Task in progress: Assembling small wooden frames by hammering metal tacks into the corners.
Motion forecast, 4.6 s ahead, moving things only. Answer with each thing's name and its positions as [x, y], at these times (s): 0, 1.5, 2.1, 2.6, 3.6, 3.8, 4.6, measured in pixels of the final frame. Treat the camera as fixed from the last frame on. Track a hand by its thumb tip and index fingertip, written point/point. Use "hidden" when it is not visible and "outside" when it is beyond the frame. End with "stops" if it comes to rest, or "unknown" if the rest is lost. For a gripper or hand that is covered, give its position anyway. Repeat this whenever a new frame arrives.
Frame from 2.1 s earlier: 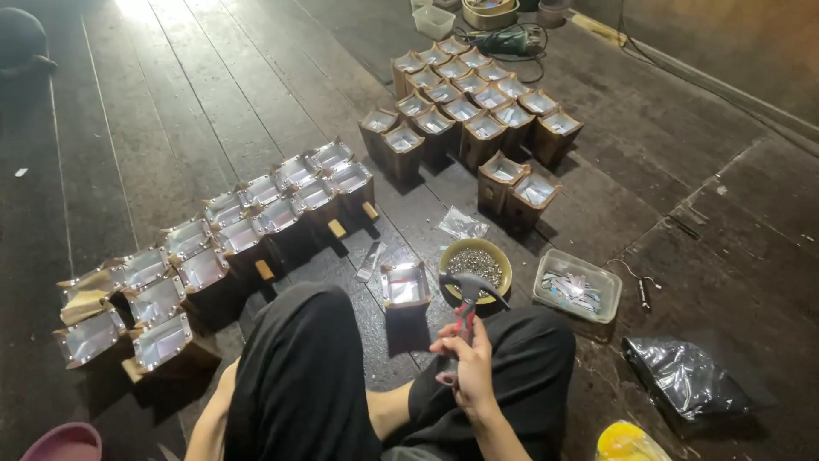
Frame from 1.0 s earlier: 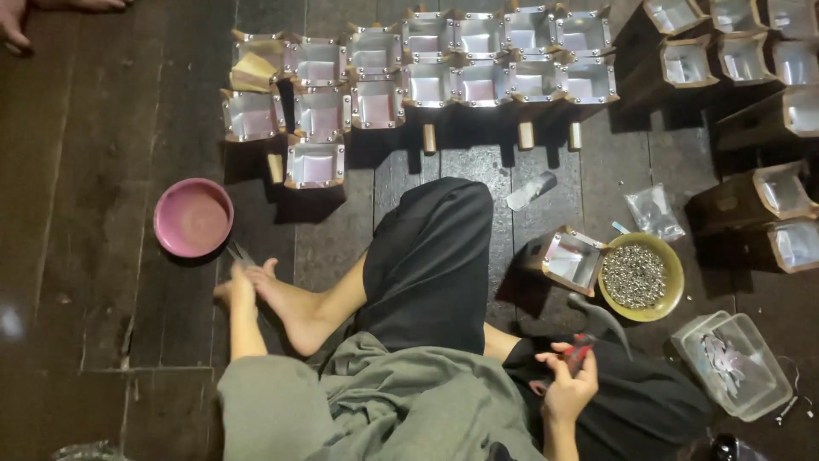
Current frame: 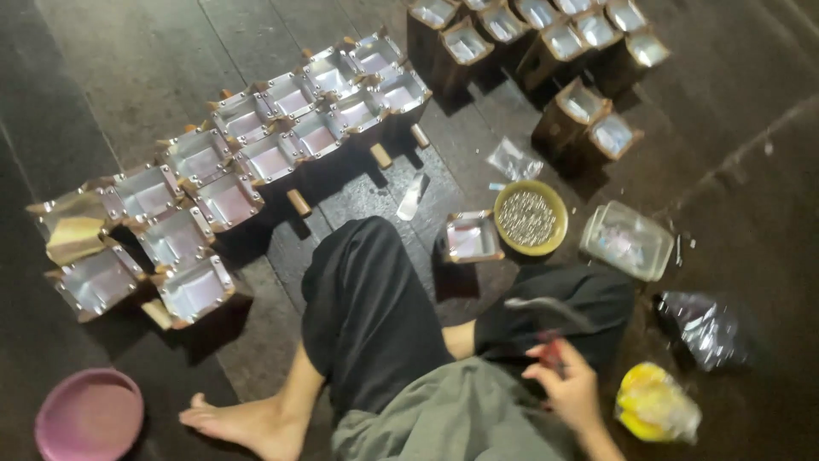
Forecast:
claw hammer with red and black handle: [550, 343] [513, 295] [517, 312] [517, 312] [512, 286] [519, 279] [543, 276]
left hand: [127, 392]/[106, 398] [459, 278]/[446, 258] [463, 275]/[444, 249] [481, 287]/[466, 274] [468, 260]/[468, 247] [471, 250]/[471, 240] [473, 241]/[468, 224]
right hand: [536, 371]/[542, 339] [500, 314]/[499, 309] [490, 245]/[488, 234] [481, 239]/[477, 233] [499, 295]/[505, 282] [524, 285]/[519, 269] [540, 268]/[540, 263]

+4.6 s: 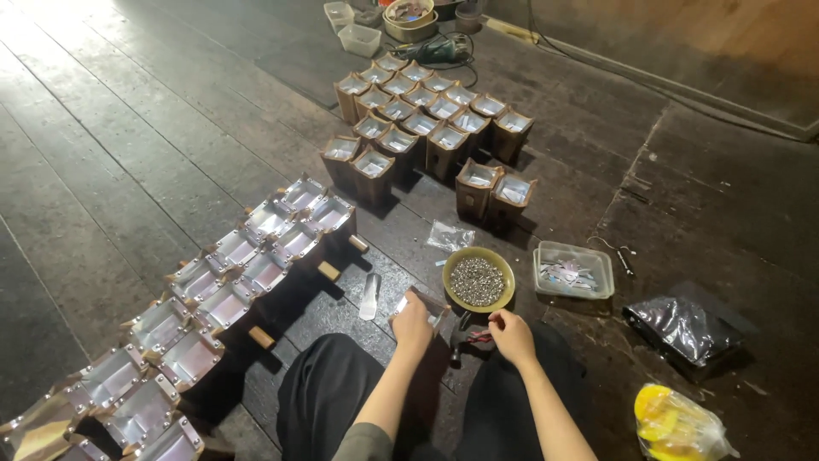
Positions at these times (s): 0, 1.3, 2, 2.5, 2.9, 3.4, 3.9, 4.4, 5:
wooden frame box with metal liner: [418, 314] [411, 314] [411, 316] [411, 317] [412, 320] [406, 317] [402, 312] [404, 312] [403, 319]
left hand: [424, 316]/[413, 301] [417, 333]/[408, 337] [434, 341]/[416, 334] [429, 338]/[414, 346] [429, 338]/[414, 345] [427, 329]/[413, 333] [411, 291]/[418, 296] [424, 305]/[426, 305] [428, 309]/[428, 305]
right hand: [492, 323]/[491, 318] [434, 321]/[429, 316] [442, 331]/[438, 323] [437, 326]/[444, 315] [430, 339]/[442, 315] [424, 333]/[433, 308] [424, 331]/[432, 305] [426, 331]/[434, 304] [435, 333]/[441, 309]

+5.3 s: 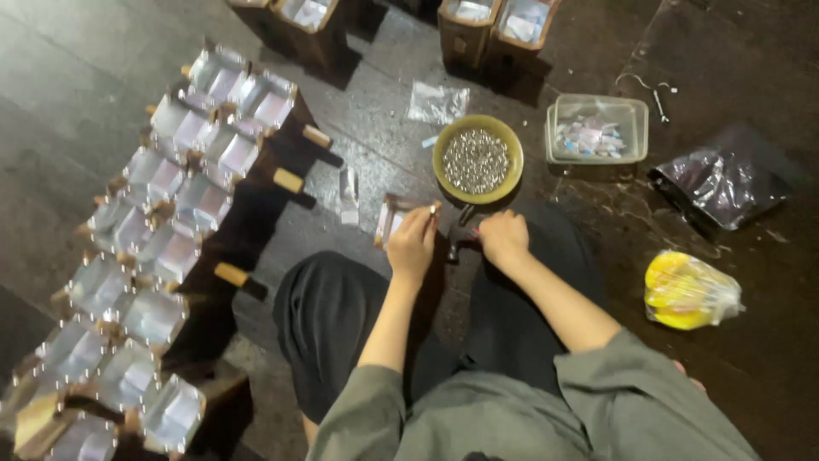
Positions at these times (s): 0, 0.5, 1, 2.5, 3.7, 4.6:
claw hammer with red and black handle: [471, 234] [536, 220] [503, 234] [486, 255] stops
wooden frame box with metal liner: [404, 223] [410, 228] [412, 227] [426, 230] stops
left hand: [436, 220]/[436, 213] [445, 223]/[446, 218] [442, 224]/[447, 219] [443, 223]/[414, 203] stops
right hand: [490, 238]/[495, 232] [524, 248]/[531, 220] [495, 257]/[504, 224] [439, 205]/[436, 201] [497, 183]/[503, 184] [448, 214]/[447, 214]

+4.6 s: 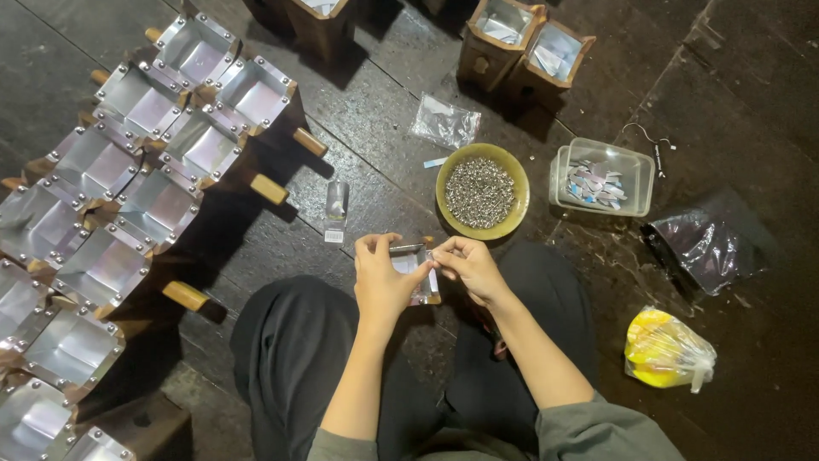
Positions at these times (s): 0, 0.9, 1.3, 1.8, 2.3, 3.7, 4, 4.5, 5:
claw hammer with red and black handle: [493, 336] [493, 336] [465, 316] [517, 290] [522, 298] [550, 297] [513, 290] [487, 296] [480, 297]
wooden frame box with metal liner: [412, 271] [417, 278] [418, 276] [421, 276] [420, 276] [415, 282] [392, 261] [403, 293] [408, 290]
left hand: [431, 267]/[399, 243] [427, 277]/[395, 252] [428, 276]/[397, 251] [426, 273]/[399, 245] [426, 276]/[398, 244] [408, 257]/[420, 235] [436, 274]/[448, 269] [361, 292]/[358, 271] [375, 290]/[376, 280]
right hand: [435, 255]/[434, 254] [445, 256]/[455, 266] [479, 339]/[489, 319] [518, 329]/[523, 292] [504, 319]/[510, 304] [548, 305]/[546, 299] [513, 293]/[518, 282] [483, 291]/[491, 286] [472, 290]/[493, 294]

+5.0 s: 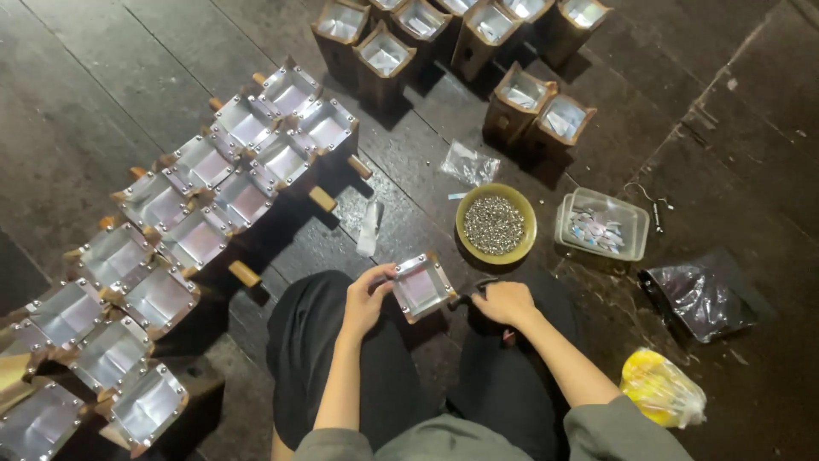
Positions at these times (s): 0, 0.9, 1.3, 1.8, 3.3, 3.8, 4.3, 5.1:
claw hammer with red and black handle: [480, 297] [482, 305] [482, 305] [482, 305] [482, 305] [476, 301] [527, 303] [385, 313]
left hand: [392, 283]/[394, 274] [511, 430]/[464, 439] [528, 426]/[538, 431] [503, 391]/[491, 387] [409, 312]/[419, 315] [385, 281]/[383, 281] [381, 278]/[382, 279] [381, 288]/[381, 280]
right hand: [475, 298]/[494, 307] [543, 296]/[543, 302] [545, 298]/[544, 303] [542, 297]/[542, 303] [465, 313]/[471, 293] [478, 317]/[486, 309] [521, 328]/[529, 300] [431, 345]/[422, 306]

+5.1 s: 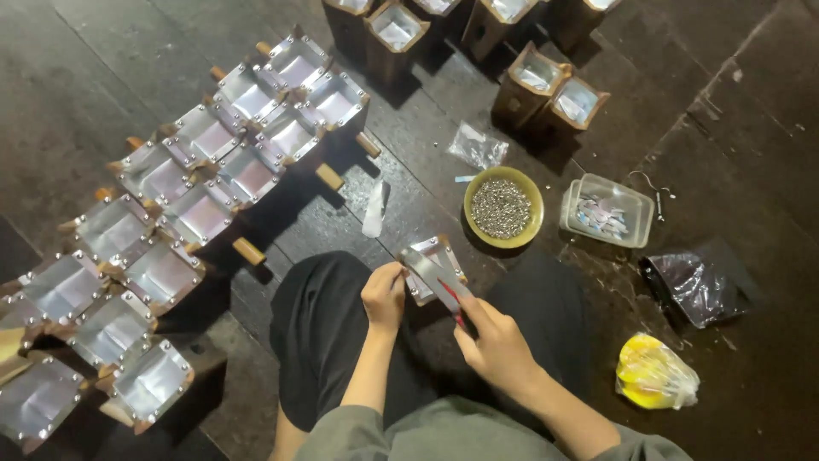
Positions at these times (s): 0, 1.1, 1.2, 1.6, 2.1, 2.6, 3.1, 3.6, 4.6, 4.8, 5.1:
claw hammer with red and black handle: [445, 289] [497, 272] [493, 286] [493, 286] [493, 286] [493, 286] [493, 286] [473, 287] [436, 288] stops
left hand: [402, 272]/[403, 264] [419, 260]/[417, 253] [421, 260]/[419, 253] [418, 255]/[419, 253] [395, 255]/[405, 265] [411, 265]/[386, 262] [411, 264]/[387, 261] [413, 266]/[388, 264] [410, 264]/[386, 264] [423, 276]/[388, 263] [434, 301]/[397, 267]
right hand: [460, 329]/[452, 289] [495, 271]/[505, 268] [496, 245]/[508, 240] [506, 221]/[511, 218] [509, 218]/[511, 218] [455, 235]/[450, 234] [411, 256]/[412, 257] [469, 247]/[466, 250] [450, 305]/[440, 278] stops

